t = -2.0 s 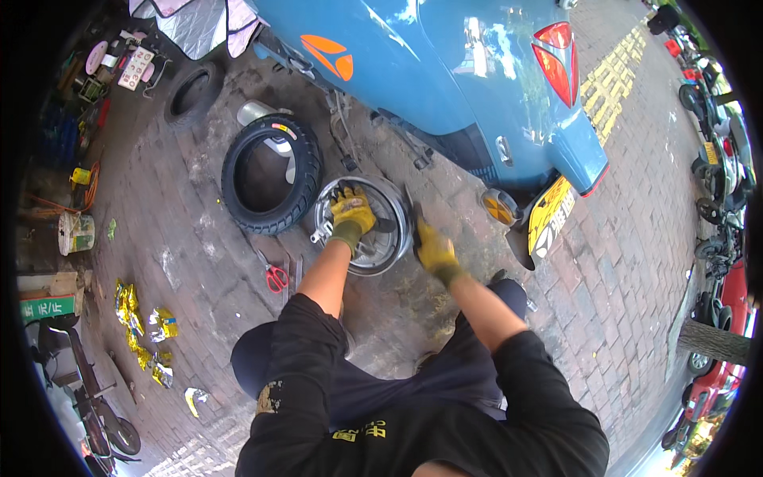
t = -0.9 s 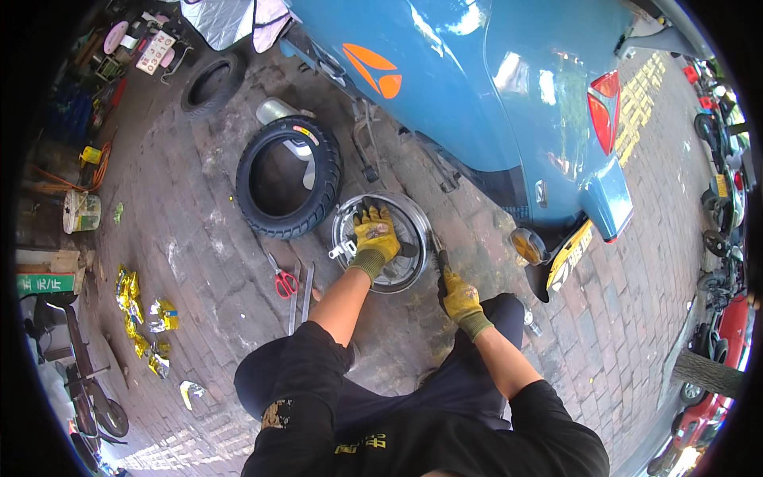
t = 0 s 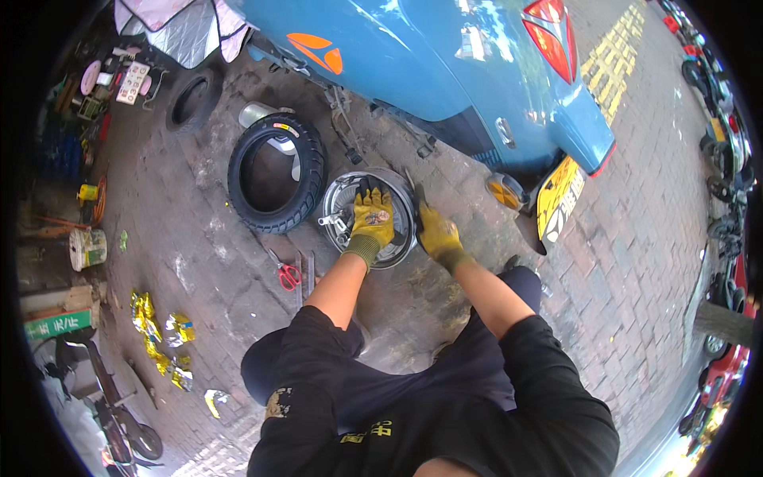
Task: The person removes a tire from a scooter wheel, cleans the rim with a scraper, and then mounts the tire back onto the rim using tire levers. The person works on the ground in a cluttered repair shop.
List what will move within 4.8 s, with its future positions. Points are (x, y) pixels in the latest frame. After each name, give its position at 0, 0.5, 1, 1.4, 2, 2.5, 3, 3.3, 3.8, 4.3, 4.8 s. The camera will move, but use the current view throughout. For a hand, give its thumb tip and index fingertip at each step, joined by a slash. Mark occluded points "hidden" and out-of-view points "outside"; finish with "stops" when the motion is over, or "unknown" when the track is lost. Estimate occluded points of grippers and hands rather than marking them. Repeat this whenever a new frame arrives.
wire brush with black and red handle: (417, 198) (422, 243) (410, 193) (415, 196) (417, 197) (428, 249) (431, 233) (429, 238) (408, 184) (425, 241) (424, 209)
left hand: (394, 227)/(383, 189) (365, 204)/(341, 178) (372, 204)/(353, 182) (389, 216)/(376, 186) (388, 220)/(375, 184) (387, 217)/(373, 187) (399, 226)/(383, 194) (396, 232)/(390, 200) (383, 213)/(360, 184) (382, 217)/(358, 188) (397, 228)/(381, 196)
right hand: (421, 229)/(420, 201) (426, 268)/(424, 241) (419, 237)/(417, 214) (421, 235)/(420, 210) (420, 225)/(419, 202) (427, 259)/(428, 230) (432, 255)/(432, 232) (429, 260)/(430, 237) (419, 226)/(418, 197) (425, 253)/(424, 228) (427, 235)/(426, 204)

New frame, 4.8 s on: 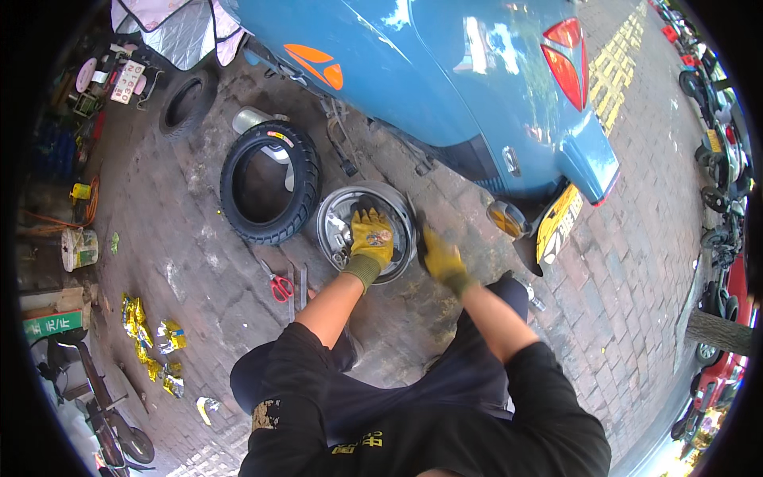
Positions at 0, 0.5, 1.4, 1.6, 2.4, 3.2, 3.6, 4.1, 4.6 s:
wire brush with black and red handle: (420, 224) (413, 214) (417, 257) (416, 233) (416, 252) (422, 249) (410, 200) (422, 253) (410, 206)
left hand: (392, 242)/(376, 209) (384, 231)/(368, 205) (362, 214)/(349, 194) (366, 217)/(350, 196) (378, 233)/(374, 209) (363, 207)/(342, 190) (387, 220)/(373, 197) (389, 239)/(377, 208) (393, 240)/(382, 206)
right hand: (423, 250)/(422, 219) (418, 240)/(416, 216) (417, 279)/(419, 253) (418, 258)/(418, 232) (416, 274)/(418, 247) (422, 276)/(424, 253) (421, 226)/(415, 204) (423, 268)/(422, 241) (420, 245)/(419, 221)

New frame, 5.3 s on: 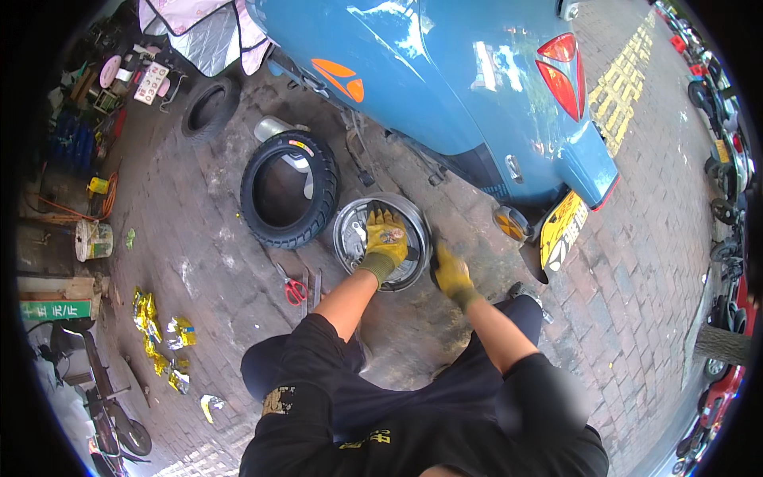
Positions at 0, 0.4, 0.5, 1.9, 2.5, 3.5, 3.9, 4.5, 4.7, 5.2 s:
wire brush with black and red handle: (433, 241) (433, 255) (432, 253) (435, 242) (426, 214) (428, 225) (429, 215) (439, 240) (428, 218) (416, 201)
left hand: (402, 237)/(392, 211) (399, 241)/(392, 216) (401, 246)/(394, 220) (399, 234)/(391, 210) (402, 236)/(392, 208) (406, 249)/(406, 235) (417, 257)/(416, 241) (389, 225)/(381, 209) (394, 231)/(389, 212) (407, 248)/(409, 233)
right hand: (435, 268)/(435, 246) (435, 266)/(436, 240) (436, 273)/(435, 248) (435, 270)/(433, 246) (434, 239)/(430, 213) (435, 250)/(428, 226) (441, 233)/(434, 214) (451, 258)/(442, 232) (439, 237)/(430, 213) (431, 227)/(423, 201)

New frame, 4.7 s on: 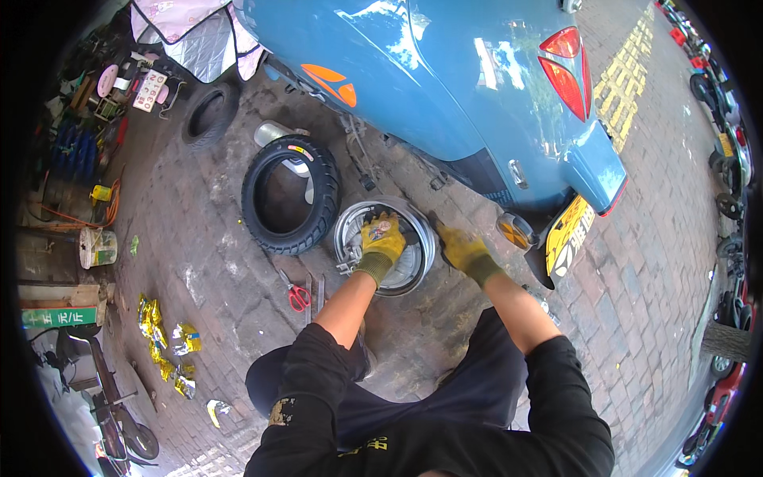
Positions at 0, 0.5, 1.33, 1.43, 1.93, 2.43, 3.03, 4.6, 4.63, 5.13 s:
silver scooter wheel rim with hub motor: (384, 247) (386, 245) (423, 264) (398, 251) (424, 270) (396, 256) (398, 243) (394, 247) (391, 245) (398, 248)
wire brush with black and red handle: (432, 221) (419, 204) (490, 269) (462, 267) (482, 315) (455, 270) (473, 238) (440, 242) (436, 264) (445, 262)
left hand: (397, 235)/(392, 216) (411, 252)/(413, 236) (384, 217)/(386, 209) (384, 218)/(384, 210) (418, 261)/(395, 232) (405, 239)/(391, 229) (433, 240)/(418, 232) (417, 277)/(424, 248) (415, 274)/(422, 246) (417, 277)/(427, 252)
right hand: (444, 240)/(434, 216) (435, 230)/(426, 204) (463, 258)/(471, 252) (456, 263)/(459, 260) (467, 297)/(468, 292) (452, 266)/(449, 266) (460, 240)/(475, 225) (442, 266)/(450, 242) (439, 277)/(449, 252) (442, 285)/(455, 253)

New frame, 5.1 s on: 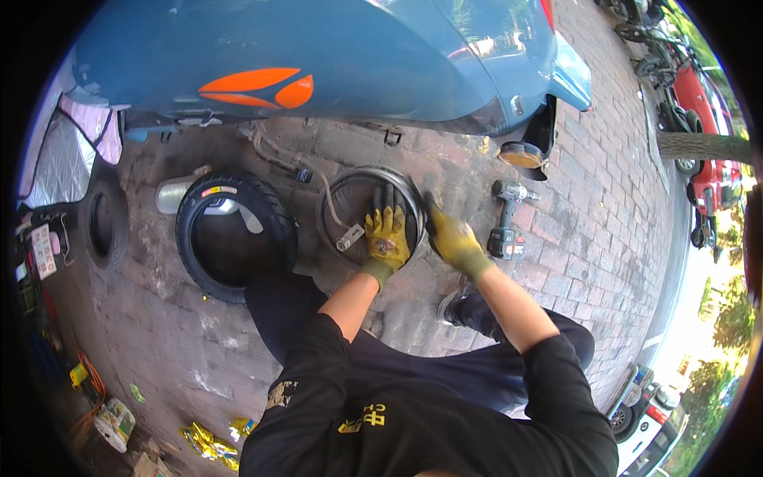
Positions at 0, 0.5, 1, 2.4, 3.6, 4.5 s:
wire brush with black and red handle: (428, 206) (421, 187) (434, 232) (424, 217) (416, 208) (437, 201)
left hand: (407, 233)/(401, 206) (401, 225)/(391, 196) (393, 208)/(374, 179) (364, 169)/(349, 159) (385, 214)/(372, 184) (373, 188)/(361, 166)
right hand: (438, 228)/(433, 193) (426, 222)/(426, 188) (434, 244)/(434, 212) (430, 239)/(433, 211) (422, 237)/(427, 209) (423, 225)/(426, 197)

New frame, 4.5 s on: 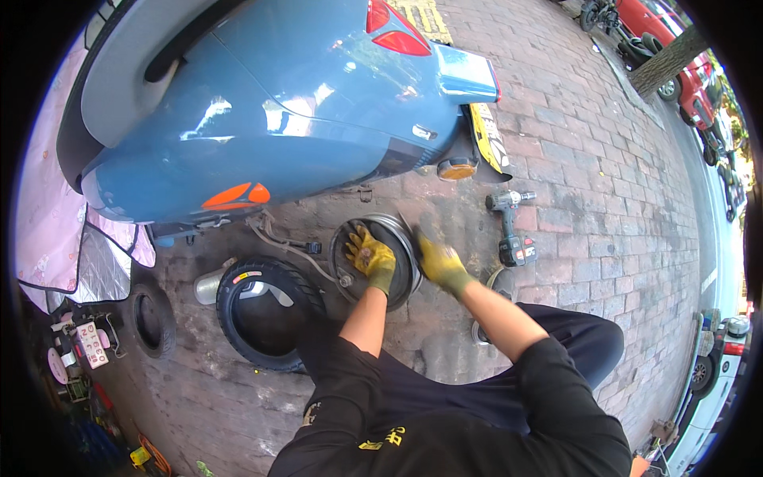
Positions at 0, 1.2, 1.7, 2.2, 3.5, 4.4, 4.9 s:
silver scooter wheel rim with hub motor: (376, 261) (371, 269) (360, 268) (372, 271) (366, 269) (363, 270) (369, 269)
wire brush with black and red handle: (417, 235) (421, 265) (405, 247) (403, 231) (406, 246) (402, 242) (418, 252)
left hand: (361, 244)/(345, 229) (358, 244)/(340, 238) (378, 253)/(356, 238) (386, 264)/(363, 244) (379, 255)/(354, 245) (364, 250)/(344, 248) (364, 250)/(345, 247)
right hand: (412, 261)/(407, 236) (424, 277)/(420, 253) (416, 261)/(410, 232) (410, 256)/(406, 230) (415, 258)/(410, 235) (419, 263)/(413, 243) (421, 263)/(411, 240)

